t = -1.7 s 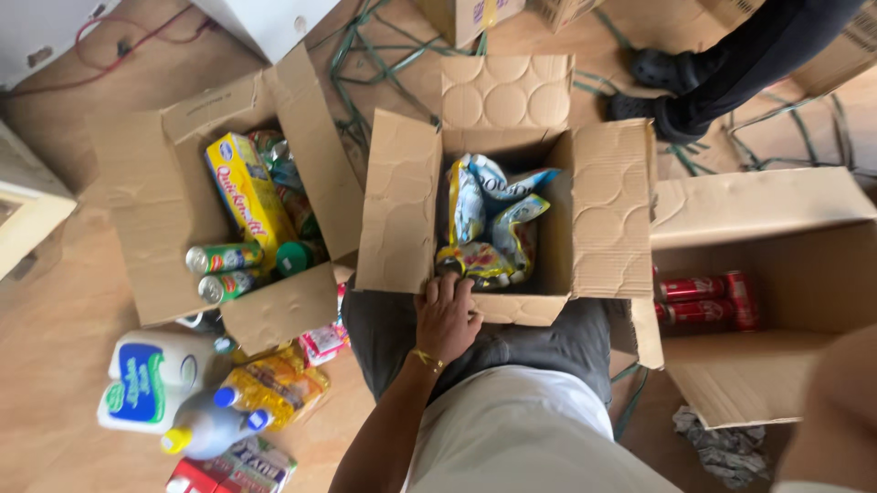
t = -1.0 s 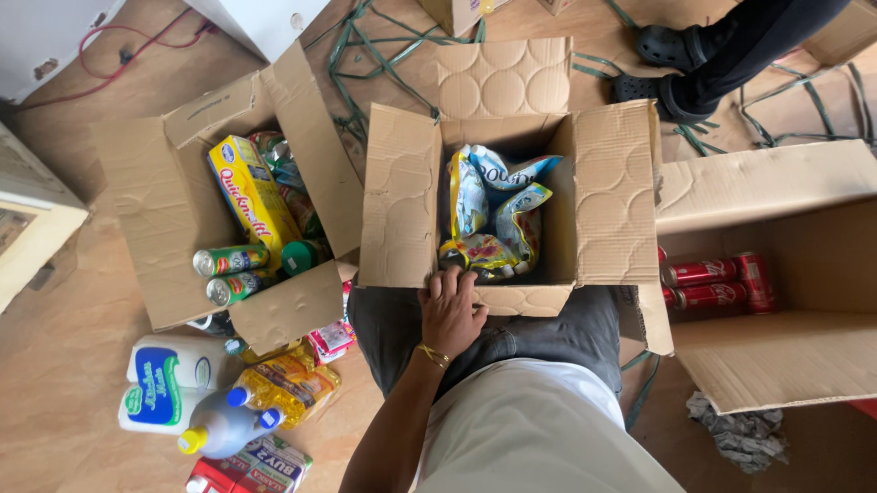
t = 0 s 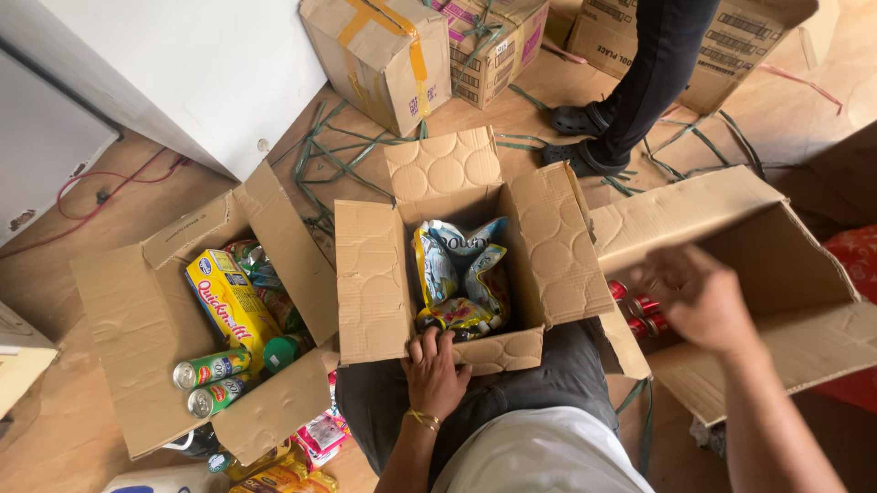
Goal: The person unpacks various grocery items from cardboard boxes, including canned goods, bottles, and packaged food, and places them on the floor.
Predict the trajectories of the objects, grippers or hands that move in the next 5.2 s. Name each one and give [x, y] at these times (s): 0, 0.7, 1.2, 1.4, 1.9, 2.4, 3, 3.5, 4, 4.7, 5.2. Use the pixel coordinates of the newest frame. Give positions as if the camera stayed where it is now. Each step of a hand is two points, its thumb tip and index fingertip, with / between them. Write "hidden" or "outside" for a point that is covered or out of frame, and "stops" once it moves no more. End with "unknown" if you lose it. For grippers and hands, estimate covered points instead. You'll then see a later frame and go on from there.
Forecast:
open cardboard box of Downy pouches: [466, 263] [441, 258] [444, 255] [448, 251] [441, 246] [442, 240] [441, 252] [429, 240] [553, 214] [655, 224] [615, 215]
open cardboard box of Coca-Cola cans: [733, 288] [721, 294] [739, 295] [750, 298] [769, 300] [771, 309] [747, 308] stops
left hand: [468, 367]/[449, 333] [456, 363]/[434, 349] [451, 356]/[430, 347] [451, 352]/[430, 343] [454, 355]/[436, 334] [466, 338]/[455, 325] [460, 356]/[407, 351] [433, 306]/[430, 302] [522, 258]/[519, 258] [601, 244]/[582, 237] [308, 215]/[280, 213]
right hand: [644, 282]/[657, 261] [590, 360]/[634, 328] [596, 355]/[628, 332] [616, 361]/[645, 340] [739, 414]/[748, 405] [730, 414]/[740, 405] [519, 305]/[571, 277] [519, 308]/[525, 316] [592, 302]/[595, 312] [669, 310]/[679, 315] [520, 277]/[521, 270]

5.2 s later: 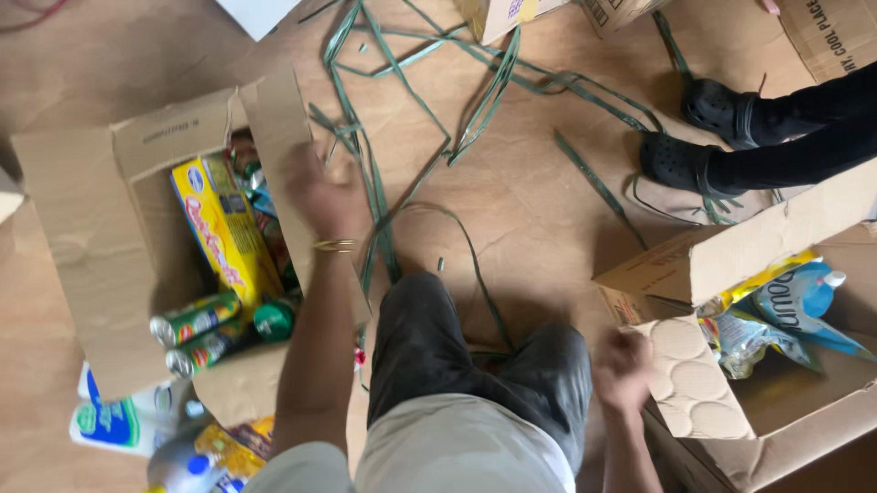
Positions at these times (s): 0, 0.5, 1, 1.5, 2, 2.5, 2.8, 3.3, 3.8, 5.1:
yellow-taped cardboard box of bottles: outside outside outside outside outside outside outside outside [488, 64] outside
left hand: [362, 168]/[323, 154] [315, 172]/[276, 172] [317, 168]/[280, 168] [317, 169]/[285, 171] [316, 162]/[285, 161] [317, 139]/[259, 120] [325, 180]/[288, 178] [329, 187]/[295, 187] [307, 194]/[271, 191] outside
right hand: [615, 343]/[619, 335] outside outside outside [480, 83]/[483, 81] [478, 7]/[507, 16] [459, 19]/outside [470, 45]/[479, 47] [487, 180]/[484, 180] outside

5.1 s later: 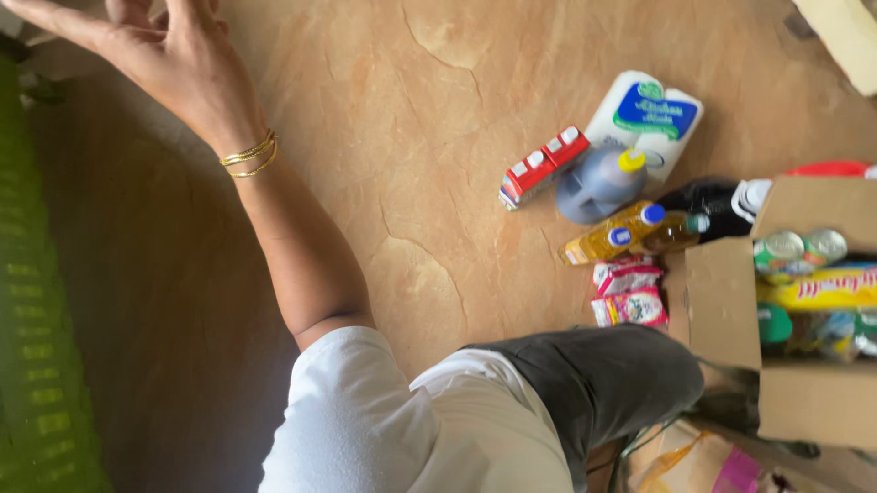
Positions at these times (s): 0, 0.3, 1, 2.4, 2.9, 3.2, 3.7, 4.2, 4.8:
yellow-taped cardboard box of bottles: [713, 468] [740, 487] outside outside outside outside outside outside outside
left hand: outside outside [678, 146]/[639, 48] outside outside [764, 481]/[824, 483] [756, 419]/[774, 422] [776, 480]/[780, 447] [840, 488]/[798, 467]
right hand: outside [559, 304]/[569, 289] [586, 429]/[588, 428] outside outside outside outside outside outside

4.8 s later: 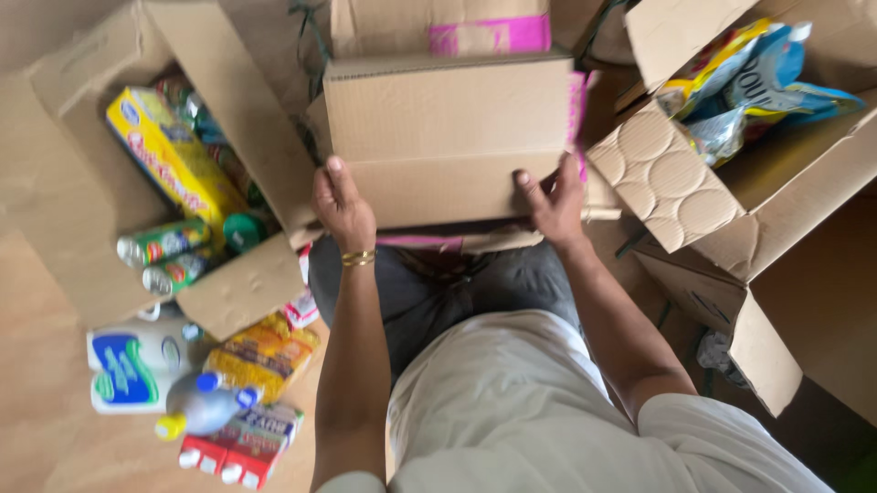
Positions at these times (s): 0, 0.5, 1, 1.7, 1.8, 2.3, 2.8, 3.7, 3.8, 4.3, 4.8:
yellow-taped cardboard box of bottles: [459, 144] [459, 144] [459, 144] [453, 170] [454, 169] [441, 172] [461, 148] stops
folded cardboard sheet: [447, 141] [353, 310] [426, 187] [755, 215] [743, 205] [704, 199] [435, 170] [339, 196] [385, 163] [441, 135] [456, 127]
left hand: [335, 164]/[349, 183] [209, 270]/[246, 252] [277, 221]/[292, 210] [448, 235]/[433, 235] [453, 243]/[436, 252] [461, 278]/[438, 252] [377, 251]/[345, 228] [271, 238]/[288, 207] [294, 208]/[302, 193] [382, 175]/[334, 132] [389, 189]/[320, 168]
right hand: [522, 175]/[550, 153] [429, 403]/[394, 370] [563, 311]/[552, 290] [807, 300]/[808, 291] [808, 303]/[807, 294] [791, 267]/[789, 260] [523, 230]/[516, 220] [477, 277]/[483, 254] [491, 233]/[496, 218] [515, 180]/[528, 174] [577, 193]/[615, 161]

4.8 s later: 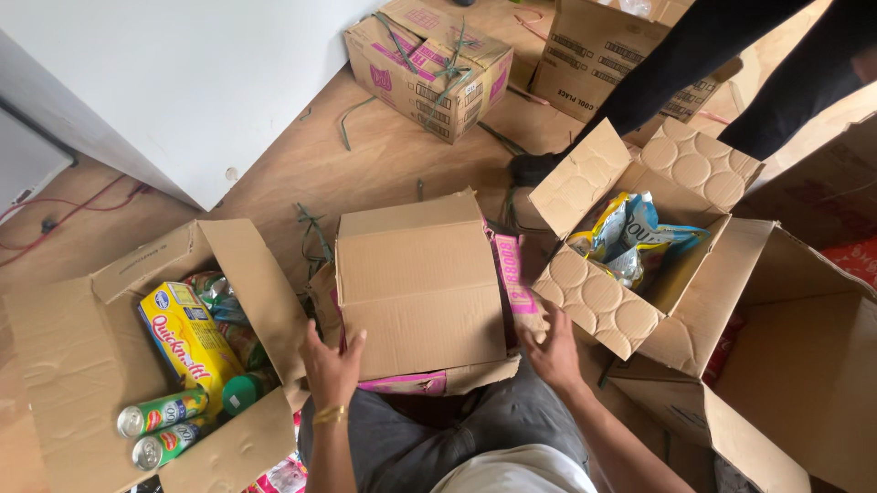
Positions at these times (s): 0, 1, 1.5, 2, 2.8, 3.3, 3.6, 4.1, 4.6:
yellow-taped cardboard box of bottles: [428, 304] [422, 319] [420, 312] [416, 317] [426, 299] [410, 258] [389, 228] [346, 170] [326, 138]
folded cardboard sheet: [418, 285] [409, 294] [408, 287] [412, 293] [410, 285] [393, 253] [377, 227] [331, 177] [306, 156]
left hand: [366, 336]/[310, 323] [415, 407]/[346, 393] [406, 403]/[337, 397] [399, 406]/[328, 400] [395, 364]/[396, 367] [385, 315]/[387, 318] [356, 258]/[368, 268] [310, 178]/[325, 199] [296, 145]/[310, 165]
right hand: [519, 328]/[543, 302] [484, 351]/[476, 356] [488, 351]/[482, 357] [486, 359]/[479, 362] [483, 332]/[474, 332] [463, 276]/[456, 281] [442, 233]/[437, 239] [389, 169]/[386, 174] [367, 127]/[365, 134]

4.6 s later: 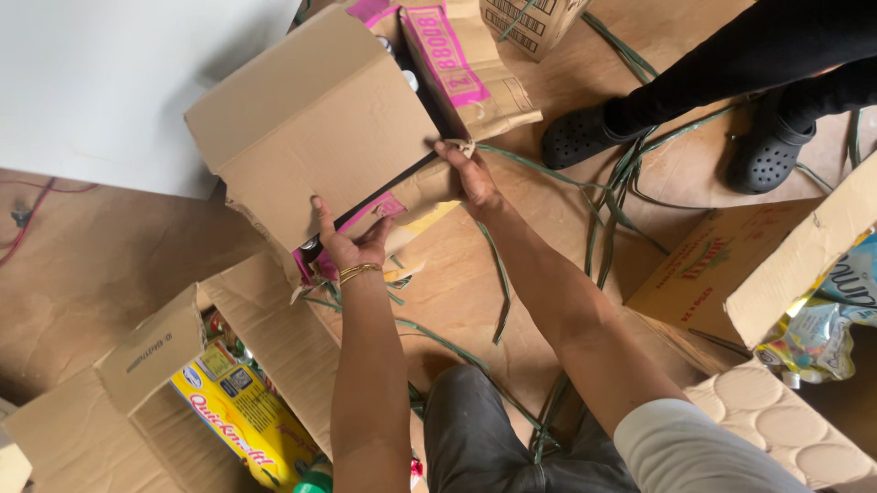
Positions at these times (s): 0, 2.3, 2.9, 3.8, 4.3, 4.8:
yellow-taped cardboard box of bottles: [356, 144] [313, 139] [298, 169] [293, 200] [300, 194] [287, 90]
folded cardboard sheet: [315, 126] [199, 100] stops
cardboard box with pink label and green twine: [534, 23] [524, 1] [504, 30] [520, 89] [517, 120] [542, 54]
left hand: [312, 201]/[338, 198] [393, 160]/[370, 145] [385, 181]/[364, 163] [380, 199]/[359, 183] [400, 198]/[373, 169] [433, 390]/[405, 372]
right hand: [439, 148]/[430, 143] outside [498, 71]/[497, 63] [545, 166]/[544, 148] [525, 188]/[530, 175] [507, 203]/[510, 201]

